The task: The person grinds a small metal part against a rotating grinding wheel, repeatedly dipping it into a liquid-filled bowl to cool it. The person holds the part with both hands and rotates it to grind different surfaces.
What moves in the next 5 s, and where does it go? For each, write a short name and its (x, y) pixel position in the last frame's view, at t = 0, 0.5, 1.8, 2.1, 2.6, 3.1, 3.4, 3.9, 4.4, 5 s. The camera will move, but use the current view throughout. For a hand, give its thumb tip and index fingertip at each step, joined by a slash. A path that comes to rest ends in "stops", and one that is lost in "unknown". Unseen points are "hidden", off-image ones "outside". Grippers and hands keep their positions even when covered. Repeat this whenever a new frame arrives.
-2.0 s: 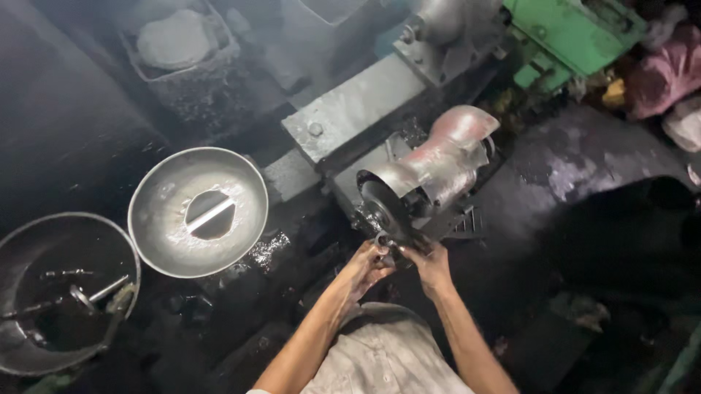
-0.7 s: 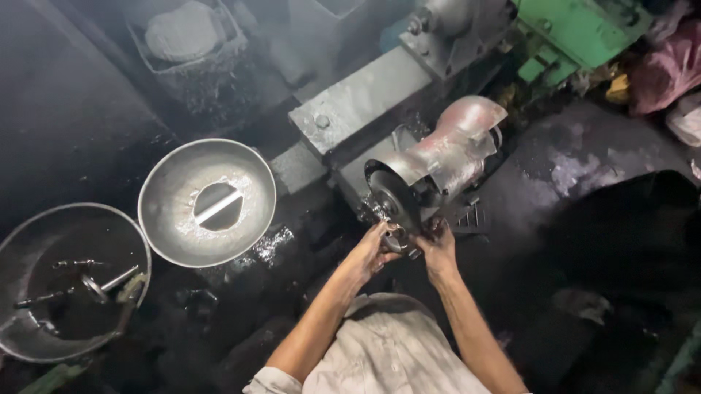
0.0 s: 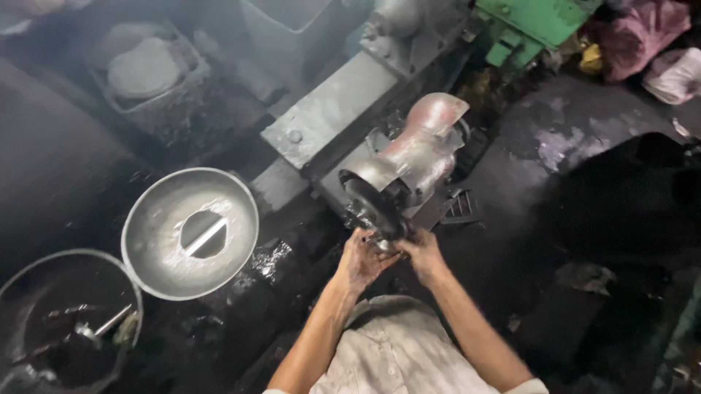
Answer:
round flanged metal part: (382, 242) (389, 246) (390, 245) (378, 239) (376, 237) (399, 244) (395, 244) (375, 243) (391, 242) (390, 241)
left hand: (369, 229)/(388, 229) (376, 238)/(387, 237) (381, 235)/(395, 234) (361, 227)/(381, 230) (360, 225)/(380, 232) (395, 254)/(398, 242) (386, 237)/(391, 231) (381, 256)/(385, 257) (382, 232)/(394, 231) (377, 226)/(397, 233)
right hand: (396, 241)/(396, 223) (400, 249)/(401, 233) (407, 250)/(406, 228) (389, 236)/(394, 218) (391, 239)/(391, 226) (406, 252)/(405, 238) (406, 237)/(405, 229) (386, 247)/(385, 244) (402, 243)/(400, 227) (403, 244)/(401, 230)

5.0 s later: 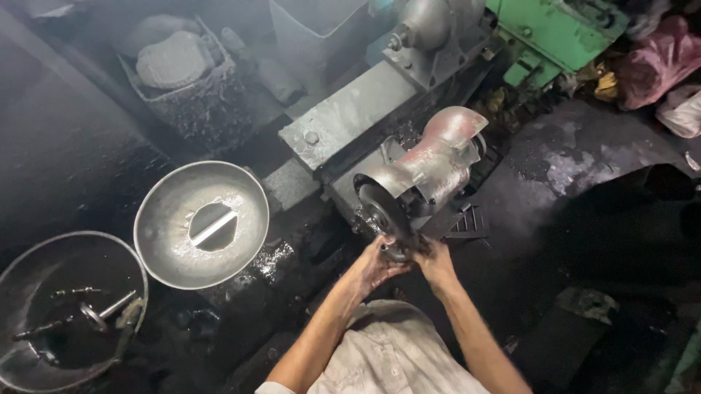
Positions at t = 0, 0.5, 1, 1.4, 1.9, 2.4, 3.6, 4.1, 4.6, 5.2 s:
round flanged metal part: (395, 250) (400, 251) (388, 252) (391, 251) (404, 257) (380, 247) (388, 254) (391, 258) (440, 257) (385, 252)
left hand: (384, 234)/(404, 243) (394, 249)/(398, 244) (382, 245)/(392, 244) (381, 232)/(400, 243) (401, 266)/(402, 254) (372, 237)/(395, 244) (363, 236)/(393, 242) (366, 241)/(399, 247) (405, 258)/(440, 256) (362, 234)/(396, 234)
right hand: (408, 254)/(407, 240) (407, 262)/(409, 248) (400, 261)/(397, 250) (406, 254)/(407, 240) (417, 260)/(416, 245) (396, 248)/(395, 238) (397, 253)/(400, 246) (400, 257)/(407, 249) (446, 273)/(459, 248) (395, 256)/(392, 252)

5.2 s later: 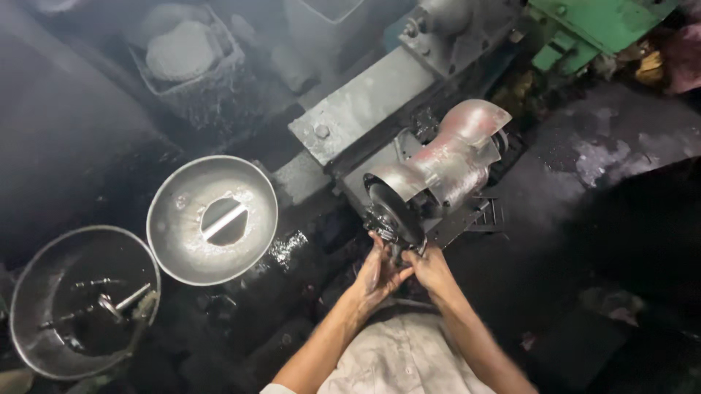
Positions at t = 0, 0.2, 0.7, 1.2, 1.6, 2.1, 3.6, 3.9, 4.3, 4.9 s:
round flanged metal part: (395, 252) (400, 254) (447, 274) (391, 249) (406, 258) (429, 275) (390, 251) (404, 258) (441, 265) (394, 252)
left hand: (371, 234)/(407, 233) (378, 234)/(414, 239) (412, 271)/(439, 263) (369, 235)/(400, 234) (386, 243)/(418, 249) (405, 269)/(422, 261) (365, 232)/(408, 234) (379, 237)/(420, 240) (399, 264)/(432, 257) (370, 238)/(408, 235)
right hand: (406, 256)/(403, 252) (410, 260)/(408, 251) (442, 289)/(465, 259) (402, 255)/(398, 252) (414, 267)/(413, 256) (430, 287)/(431, 261) (401, 254)/(402, 238) (412, 257)/(413, 251) (438, 286)/(453, 254) (407, 255)/(407, 246)

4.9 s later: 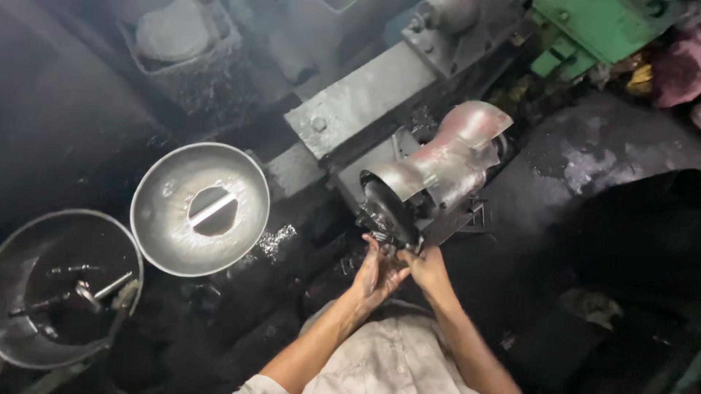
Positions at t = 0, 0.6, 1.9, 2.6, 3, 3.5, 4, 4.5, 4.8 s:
round flanged metal part: (390, 251) (424, 263) (386, 244) (424, 256) (392, 251) (431, 263) (394, 248) (424, 260) (383, 244)
left hand: (366, 235)/(405, 233) (392, 250)/(413, 248) (362, 231)/(397, 228) (386, 257)/(416, 244) (365, 231)/(405, 231) (389, 261)/(426, 256) (369, 227)/(412, 232) (400, 257)/(422, 245) (354, 237)/(397, 238)
right hand: (403, 254)/(403, 244) (416, 274)/(419, 254) (396, 251)/(400, 231) (419, 271)/(436, 239) (403, 255)/(405, 237) (426, 278)/(449, 246) (401, 250)/(400, 243) (422, 272)/(418, 254) (394, 253)/(394, 248)

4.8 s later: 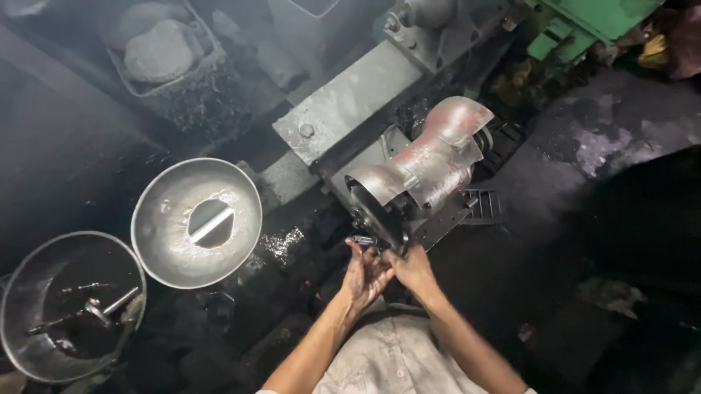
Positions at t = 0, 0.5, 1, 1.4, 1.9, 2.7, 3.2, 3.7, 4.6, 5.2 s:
round flanged metal part: (376, 247) (423, 261) (401, 275) (406, 277) (279, 380) outside outside outside (2, 325) outside
cleaning brush with dark handle: (128, 322) (128, 322) (128, 322) (128, 322) (128, 322) (100, 316) (41, 340) (33, 334) (15, 252) (28, 322)
left hand: (345, 242)/(389, 241) (407, 256)/(418, 254) (401, 252)/(412, 265) (403, 261)/(410, 255) (272, 352)/(279, 323) outside outside/(4, 300) outside (0, 302)/(26, 278) outside/(6, 290)
right hand: (388, 257)/(388, 251) (417, 273)/(421, 251) (389, 254)/(399, 245) (403, 271)/(399, 260) (290, 368)/(272, 359) (101, 328)/(86, 315) (54, 351)/(15, 338) (37, 336)/outside (25, 250)/(17, 249) (48, 320)/(25, 316)

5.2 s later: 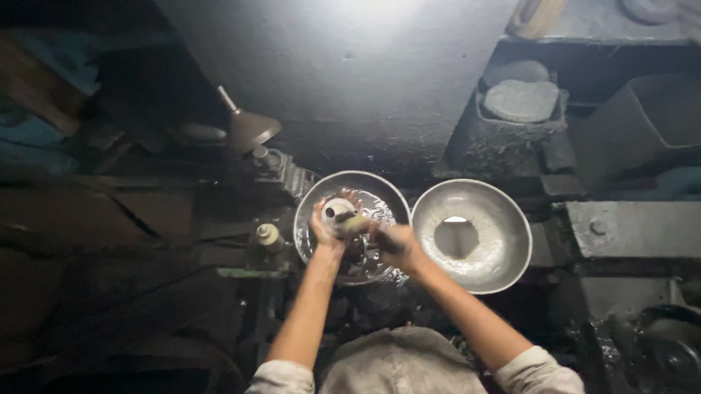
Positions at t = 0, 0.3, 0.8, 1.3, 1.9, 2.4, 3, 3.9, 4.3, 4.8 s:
round flanged metal part: (337, 214) (367, 225) hidden hidden (334, 277) (331, 264) (331, 264) (331, 264) (331, 264) hidden
cleaning brush with dark handle: (371, 232) (401, 212) hidden hidden (360, 267) stops
dark shaft with brass gear: (326, 223) (326, 223) (326, 223) (326, 223) (326, 223) (319, 221) (313, 214) (327, 217) (276, 192) (342, 214)
left hand: (319, 202)/(341, 192) (346, 200)/(365, 198) (388, 193)/(397, 193) (336, 223)/(331, 215) (320, 242)/(314, 240) (324, 211)/(310, 208) (319, 208)/(307, 216) (322, 220)/(325, 221) (354, 229)/(351, 230) (443, 266)/(435, 275)
right hand: (379, 239)/(375, 228) (404, 215)/(403, 210) (382, 263)/(385, 248) (454, 343)/(454, 329) outside outside outside outside outside outside

